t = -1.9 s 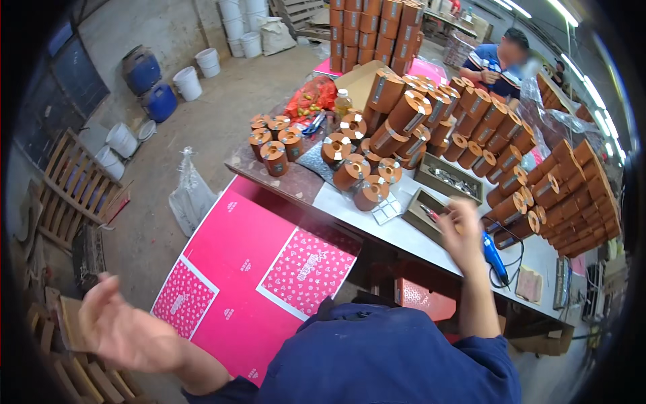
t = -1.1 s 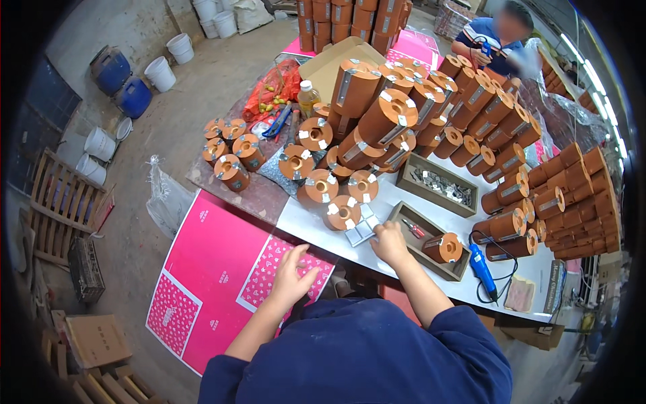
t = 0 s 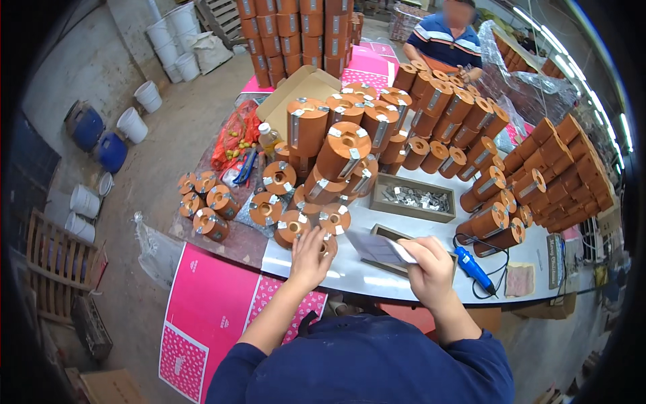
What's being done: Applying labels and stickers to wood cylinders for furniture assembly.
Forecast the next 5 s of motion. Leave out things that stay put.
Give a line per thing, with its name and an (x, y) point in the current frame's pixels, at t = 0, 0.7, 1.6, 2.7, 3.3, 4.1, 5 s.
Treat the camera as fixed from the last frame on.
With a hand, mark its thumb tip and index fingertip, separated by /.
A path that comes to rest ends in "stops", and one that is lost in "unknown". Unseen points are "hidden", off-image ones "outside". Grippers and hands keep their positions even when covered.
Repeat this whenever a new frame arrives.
white sticker backing sheet: (378, 248) (300, 307) (293, 315) (316, 312) (299, 311) (311, 291) (380, 259)
green label sticker: hidden (278, 279) (300, 299) (320, 286) (282, 275) (312, 262) (439, 234)
green label sticker: hidden (302, 264) hidden (340, 291) (331, 282) (320, 270) (381, 245)
left hand: (336, 256)/(324, 229) (293, 287)/(293, 274) (291, 310)/(294, 298) (281, 299)/(248, 264) (290, 292)/(287, 292) (291, 287)/(295, 283) (368, 254)/(360, 239)
right hand: (404, 259)/(399, 248) (305, 284)/(297, 276) (316, 305)/(300, 286) (335, 289)/(300, 260) (297, 292)/(291, 282) (328, 261)/(327, 261) (447, 236)/(443, 236)

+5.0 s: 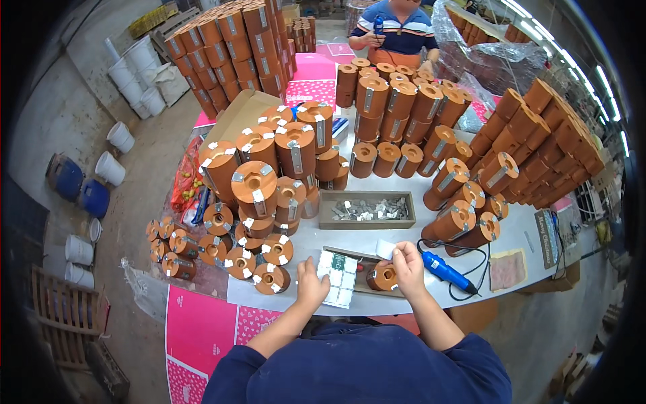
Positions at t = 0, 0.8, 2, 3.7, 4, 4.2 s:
green label sticker: (386, 249) (320, 294) (342, 284) (272, 301) stops
brown wood cylinder with metal strips: (254, 188) (254, 188) (254, 188) (258, 299) (259, 304) (259, 307)
left hand: (323, 274)/(313, 261) (327, 300)/(330, 295) (289, 290)/(272, 279) (250, 299)/(250, 270) (262, 313)/(251, 274) (265, 318)/(250, 276)
right hand: (395, 251)/(391, 251) (326, 295)/(331, 294) (345, 292)/(349, 290) (268, 290)/(276, 286) stops

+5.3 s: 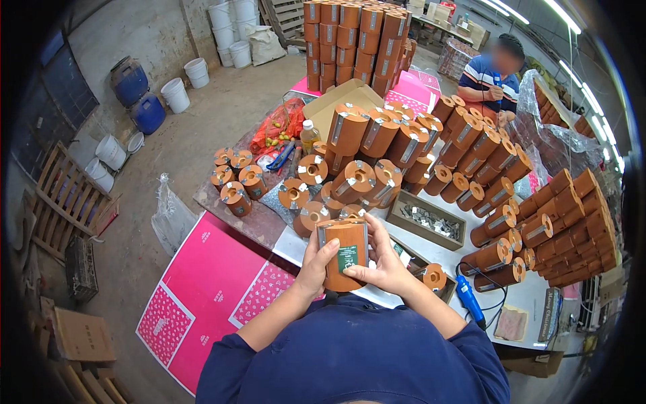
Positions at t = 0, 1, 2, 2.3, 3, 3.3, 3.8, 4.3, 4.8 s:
white sticker backing sheet: (383, 273) (383, 273) (386, 265) (384, 265) (371, 275) (372, 267) (365, 264) (364, 256) (367, 255)
green label sticker: hidden hidden (393, 252) (391, 252) (379, 252) (376, 246) (369, 239) (378, 234) (386, 228)
brown wood cylinder with metal strips: (343, 254) (253, 216) (254, 208) stops
left hand: (336, 242)/(339, 221) (267, 218)/(243, 207) (384, 266)/(365, 247) (373, 258)/(365, 254) (371, 261)/(374, 253) (367, 256)/(370, 252) (366, 254)/(368, 245) (363, 256)/(364, 245) (357, 241)/(358, 223)
right hand: (348, 274)/(367, 215) (378, 271)/(386, 248) (391, 285)/(395, 284) (398, 285)/(403, 284) (388, 254)/(396, 236) (388, 247)/(398, 233) (378, 259)/(382, 249) (375, 258)/(376, 249) (400, 234)/(395, 236)

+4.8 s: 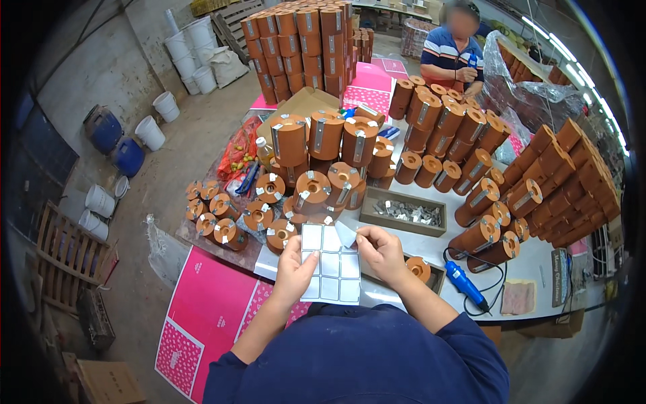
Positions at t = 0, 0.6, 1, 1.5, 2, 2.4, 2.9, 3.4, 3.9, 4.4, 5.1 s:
white sticker backing sheet: (329, 266) (333, 257) (333, 276) (251, 355) outside outside outside outside outside outside hidden
green label sticker: (345, 234) (321, 251) (286, 290) (243, 337) outside outside outside outside outside hidden hidden
left hand: (316, 253)/(315, 235) (322, 256)/(329, 253) (320, 267)/(325, 263) (248, 346)/(241, 335) outside outside outside outside outside outside unknown
right hand: (359, 239)/(355, 241) (332, 267)/(330, 255) (324, 261)/(320, 253) (242, 330)/(242, 325) outside outside outside (225, 401)/(225, 400) outside outside outside

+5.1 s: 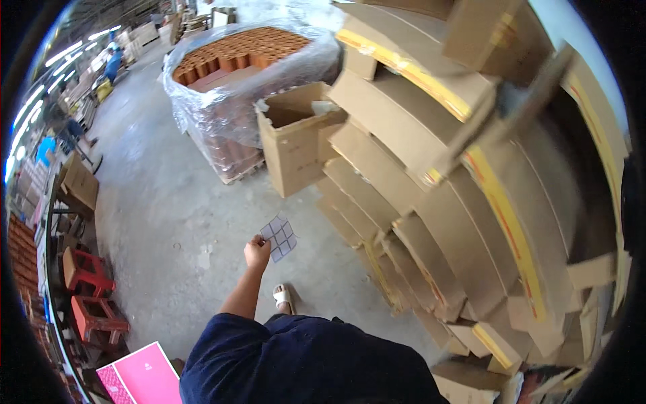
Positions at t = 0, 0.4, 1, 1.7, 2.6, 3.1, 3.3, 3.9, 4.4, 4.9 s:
white sticker backing sheet: (278, 238) (265, 153) (288, 116) (289, 134) hidden hidden hidden hidden hidden hidden
green label sticker: hidden hidden hidden hidden (202, 304) (173, 298) (178, 288) (139, 260) (115, 263) (99, 287)
tall open cardboard box: (298, 136) (298, 136) (298, 136) (312, 139) (284, 151) (281, 160) (286, 148) hidden hidden hidden
left hand: (268, 242)/(265, 242) (252, 158)/(250, 164) (275, 110)/(274, 111) (274, 139)/(273, 142) (246, 144)/(251, 150) (241, 137)/(246, 143) (245, 132)/(249, 136) (251, 216)/(252, 222) (188, 324)/(197, 324) (159, 383)/(164, 385)
right hand: (402, 353)/(406, 353) (365, 293)/(372, 292) (346, 215)/(350, 218) (258, 249)/(260, 255) (201, 304)/(202, 308) (174, 298)/(174, 302) (177, 289)/(178, 293) (140, 260)/(139, 262) (113, 264)/(113, 264) (98, 287)/(98, 285)

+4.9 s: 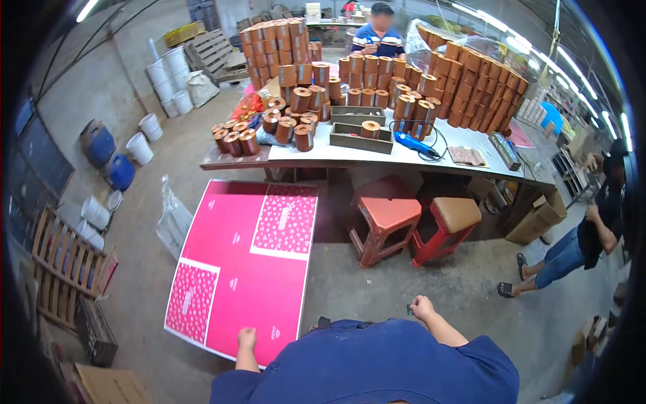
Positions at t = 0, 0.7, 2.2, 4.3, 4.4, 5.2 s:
green label sticker: (410, 309) (408, 214) (353, 114) (306, 112) (306, 112) (318, 113)
brown wood cylinder with metal strips: (288, 77) (288, 77) (294, 104) (306, 113) (306, 113) (316, 113)
left hand: (254, 328)/(252, 328) (307, 166)/(293, 164) (287, 98)/(292, 102) (305, 113)/(296, 113) (305, 112)/(297, 112) (314, 106)/(302, 110)
right hand: (411, 307)/(413, 307) (411, 212)/(414, 211) (358, 111)/(359, 110) (305, 106)/(308, 93) (305, 106)/(309, 92) (316, 104)/(315, 100)

